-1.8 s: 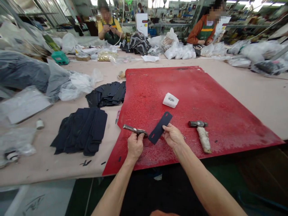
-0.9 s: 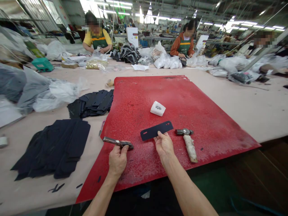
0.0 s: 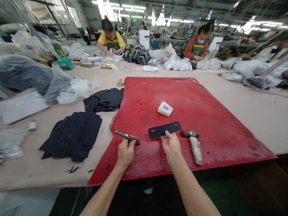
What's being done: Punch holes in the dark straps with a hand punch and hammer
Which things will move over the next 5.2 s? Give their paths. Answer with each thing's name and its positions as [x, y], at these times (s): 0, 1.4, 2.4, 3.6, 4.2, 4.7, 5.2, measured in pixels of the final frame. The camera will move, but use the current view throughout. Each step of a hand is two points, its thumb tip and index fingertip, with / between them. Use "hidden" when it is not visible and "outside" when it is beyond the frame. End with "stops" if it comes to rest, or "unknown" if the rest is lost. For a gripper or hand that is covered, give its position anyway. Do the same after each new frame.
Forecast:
metal hand punch: [127, 137] [127, 138] [117, 147] [10, 211] outside outside [6, 215]
dark strap: [165, 129] [150, 148] [142, 164] hidden hidden hidden hidden
left hand: [134, 140]/[135, 139] [134, 141]/[136, 140] [122, 150]/[127, 150] [39, 196]/[48, 185] outside outside/[29, 205] [32, 200]/[40, 191]
right hand: [165, 131]/[170, 129] [147, 138]/[149, 140] [135, 150]/[141, 151] outside outside/[52, 195] [93, 190]/[97, 166] [90, 163]/[91, 157]

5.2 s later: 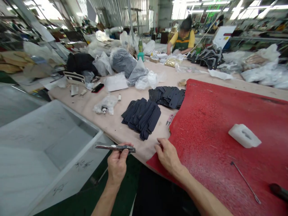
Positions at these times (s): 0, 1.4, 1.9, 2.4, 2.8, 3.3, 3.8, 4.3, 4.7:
metal hand punch: [116, 148] [128, 97] [141, 103] [131, 102] [162, 119] [169, 120] [171, 122] [187, 134] [204, 147]
dark strap: hidden hidden [162, 122] [177, 133] [189, 147] [209, 165] [211, 176] [222, 176] [221, 176]
pile of dark straps: [142, 117] [141, 117] [147, 123] [149, 122] stops
left hand: [127, 148]/[128, 144] [133, 97]/[132, 101] [142, 111]/[140, 113] [138, 105]/[137, 107] [171, 125]/[169, 124] [178, 126]/[174, 123] [180, 128]/[176, 125] [198, 143]/[194, 139] [214, 159]/[211, 153]
right hand: [157, 145]/[155, 140] [157, 123]/[160, 112] [161, 131]/[161, 124] [182, 138]/[181, 123] [195, 152]/[191, 139] [219, 173]/[208, 161] [219, 190]/[218, 172] [220, 179]/[229, 178] [225, 178]/[228, 176]

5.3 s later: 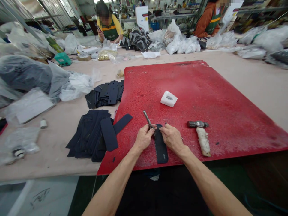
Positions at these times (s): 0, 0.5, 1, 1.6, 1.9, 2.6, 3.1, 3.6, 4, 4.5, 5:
right hand: [162, 130]/[161, 132] [162, 138]/[160, 140] [162, 134]/[161, 136] [160, 145]/[160, 132] stops

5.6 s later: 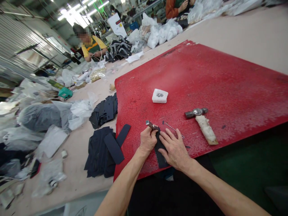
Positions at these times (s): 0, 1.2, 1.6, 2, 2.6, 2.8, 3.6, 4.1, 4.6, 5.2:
metal hand punch: [152, 125] [155, 124] [155, 124] [155, 124] [155, 127] [154, 127] [138, 125] [137, 133] [136, 135] [145, 140]
hammer with wrapped handle: [204, 125] [201, 124] [182, 104] [192, 75] [157, 125] [176, 119] [196, 117] stops
dark strap: [160, 149] [160, 149] [160, 149] [160, 149] [160, 149] [160, 149] [158, 146] [158, 146] [156, 134] [154, 133]
left hand: [154, 130]/[157, 128] [155, 131]/[157, 131] [155, 131]/[157, 132] [155, 132]/[156, 132] [155, 132]/[157, 132] [154, 132]/[156, 131] [145, 128]/[149, 126] [143, 135]/[146, 133] [143, 138]/[146, 136] [151, 143]/[154, 139]
right hand: [160, 149]/[158, 137] [197, 129]/[198, 123] [178, 129]/[174, 97] unknown

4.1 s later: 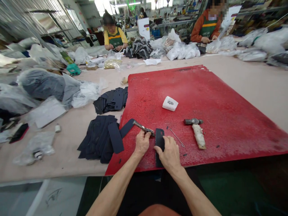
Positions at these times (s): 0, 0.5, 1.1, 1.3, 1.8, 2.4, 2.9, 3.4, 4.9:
metal hand punch: [144, 128] [143, 131] [150, 137] [150, 138] [150, 138] [150, 137] [155, 139] [157, 138] [179, 143]
dark strap: [159, 146] [160, 135] [158, 133] [158, 132] [159, 132] [159, 132] [160, 132] [160, 132] [154, 133]
left hand: [149, 132]/[152, 131] [149, 135]/[152, 134] [156, 141]/[159, 139] [156, 142]/[160, 139] [156, 141]/[160, 139] [157, 141]/[160, 139] [158, 141]/[162, 140] [158, 142]/[162, 140] [157, 147]/[160, 143]
right hand: [159, 146]/[164, 137] [159, 139]/[157, 133] [164, 149]/[163, 142] [164, 147]/[163, 140] [165, 147]/[163, 140] [165, 147]/[164, 140] [163, 147]/[162, 138] [163, 147]/[163, 138] [181, 138]/[183, 141]

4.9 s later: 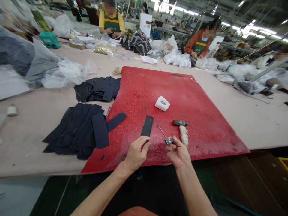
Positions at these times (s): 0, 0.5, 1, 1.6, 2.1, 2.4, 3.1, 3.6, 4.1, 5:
metal hand punch: [170, 141] [209, 121] [167, 94] [175, 92] [173, 108] [163, 131] [131, 133] [143, 130] [142, 131] [145, 135]
left hand: [149, 143]/[152, 140] [149, 140]/[150, 135] [149, 142]/[150, 131] [149, 141]/[150, 131] [153, 143]/[151, 131] [149, 139]/[148, 131] [135, 135]/[135, 133] [148, 135]/[149, 133] [148, 135]/[150, 135] [149, 138]/[151, 137]
right hand: [173, 136]/[174, 139] [203, 116]/[198, 118] [166, 92]/[166, 94] [167, 93]/[166, 94] [169, 107]/[168, 110] [159, 132]/[159, 134] [153, 145]/[155, 134] [151, 144]/[152, 133] stops

